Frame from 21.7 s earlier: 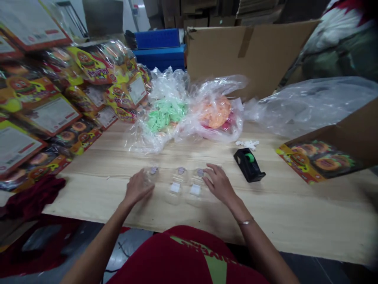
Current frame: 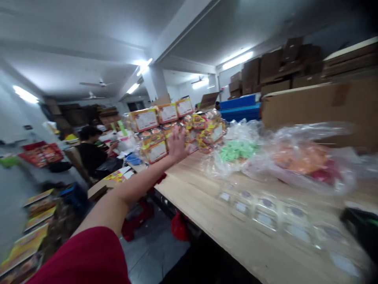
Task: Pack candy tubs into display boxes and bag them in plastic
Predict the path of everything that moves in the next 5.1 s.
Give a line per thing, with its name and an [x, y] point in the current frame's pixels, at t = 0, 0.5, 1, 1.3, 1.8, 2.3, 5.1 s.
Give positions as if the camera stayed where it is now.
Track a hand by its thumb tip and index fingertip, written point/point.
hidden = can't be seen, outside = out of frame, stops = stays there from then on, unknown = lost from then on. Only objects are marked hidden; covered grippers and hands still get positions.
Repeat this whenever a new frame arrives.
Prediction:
clear plastic clamshell tub: hidden hidden [219, 214] [216, 222] [213, 200] [212, 186] [212, 186]
left hand: [190, 144]/[185, 129] [156, 164]/[156, 153] [179, 193]/[181, 192] [215, 214]/[218, 211] unknown

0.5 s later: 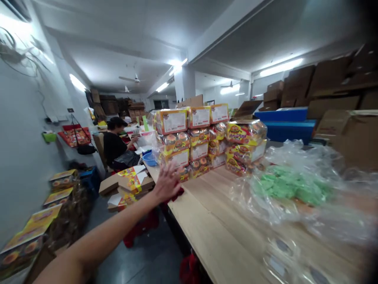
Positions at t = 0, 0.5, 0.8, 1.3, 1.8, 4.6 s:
clear plastic clamshell tub: hidden outside outside [264, 269] [252, 231] [252, 231]
left hand: [179, 179]/[182, 165] [209, 237]/[208, 230] outside unknown

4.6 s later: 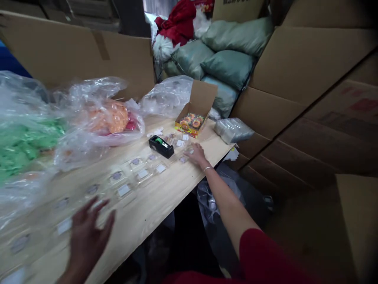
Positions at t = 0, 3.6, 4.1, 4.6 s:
stack of clear plastic tubs: [188, 152] hidden hidden [50, 230]

